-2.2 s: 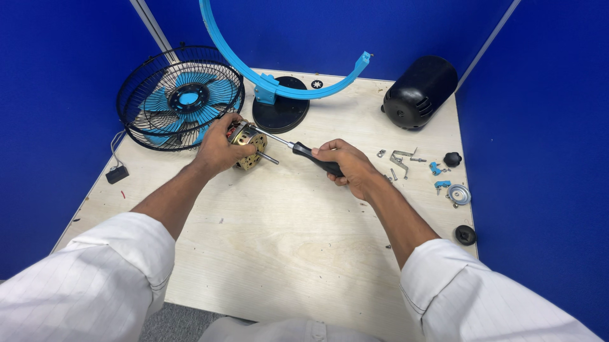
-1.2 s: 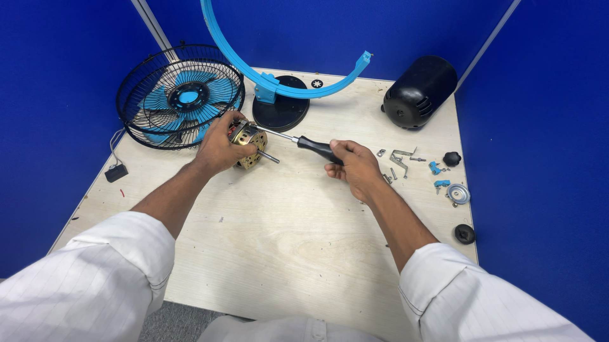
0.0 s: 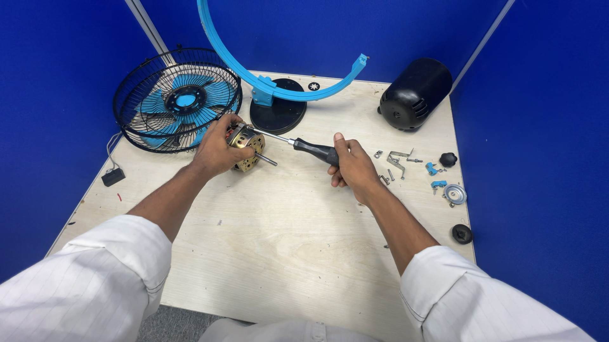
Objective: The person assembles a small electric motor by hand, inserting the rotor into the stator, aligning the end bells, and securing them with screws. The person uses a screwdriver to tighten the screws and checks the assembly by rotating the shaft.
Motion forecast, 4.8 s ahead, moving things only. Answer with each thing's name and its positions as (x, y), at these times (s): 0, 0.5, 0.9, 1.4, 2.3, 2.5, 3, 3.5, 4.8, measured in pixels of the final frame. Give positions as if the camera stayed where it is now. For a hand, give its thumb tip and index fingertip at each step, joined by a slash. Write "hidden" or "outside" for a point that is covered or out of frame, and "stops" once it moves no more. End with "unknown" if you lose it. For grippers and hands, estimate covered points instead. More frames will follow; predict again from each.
brass-colored electric motor: (245, 148) (245, 148) (245, 148) (244, 148) (244, 147) (244, 147) (245, 147) (250, 152) (269, 157)
black-handled screwdriver: (302, 145) (299, 147) (297, 147) (293, 153) (292, 150) (292, 151) (305, 157) (317, 166) (299, 173)
left hand: (252, 156)/(240, 122) (252, 155)/(239, 122) (252, 154)/(238, 119) (251, 156)/(240, 122) (249, 159)/(239, 122) (249, 158)/(239, 122) (252, 158)/(241, 124) (261, 157)/(244, 132) (282, 168)/(264, 132)
right hand: (338, 137)/(333, 152) (327, 140)/(323, 164) (305, 165)/(314, 154) (299, 162)/(303, 162) (297, 163)/(297, 154) (297, 160)/(297, 154) (315, 168)/(311, 160) (324, 195)/(327, 168) (345, 164)/(345, 160)

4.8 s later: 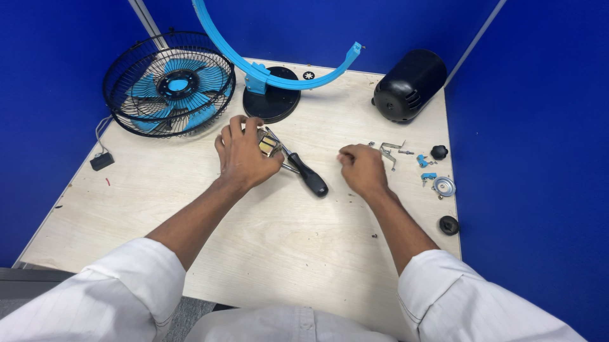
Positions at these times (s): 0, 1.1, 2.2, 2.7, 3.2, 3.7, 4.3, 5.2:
brass-colored electric motor: (264, 148) (249, 152) stops
small steel screw: (368, 172) (368, 172) (341, 163) (326, 152) (295, 125) (236, 115) (217, 115) (241, 108)
left hand: (277, 159)/(259, 122) (324, 189)/(327, 182) (325, 170)/(325, 169) (320, 153)/(325, 152) (297, 128)/(299, 129) (239, 117)/(244, 118) (237, 125)/(239, 124) (245, 120)/(248, 119)
right hand: (340, 157)/(340, 153) (372, 180)/(370, 173) (361, 169)/(360, 166) (328, 153)/(325, 150) (299, 140)/(303, 134) (273, 140)/(272, 139) (266, 137)/(264, 134) (263, 130)/(262, 124)

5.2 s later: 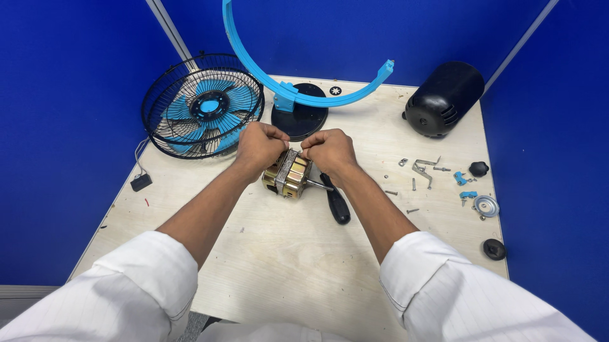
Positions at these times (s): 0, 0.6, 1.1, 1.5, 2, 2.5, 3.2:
right hand: (303, 155)/(302, 149) (305, 157)/(303, 154) (307, 158)/(305, 156) (306, 158)/(303, 156) (305, 159)/(303, 157) (296, 167)/(302, 156) (295, 168)/(301, 160)

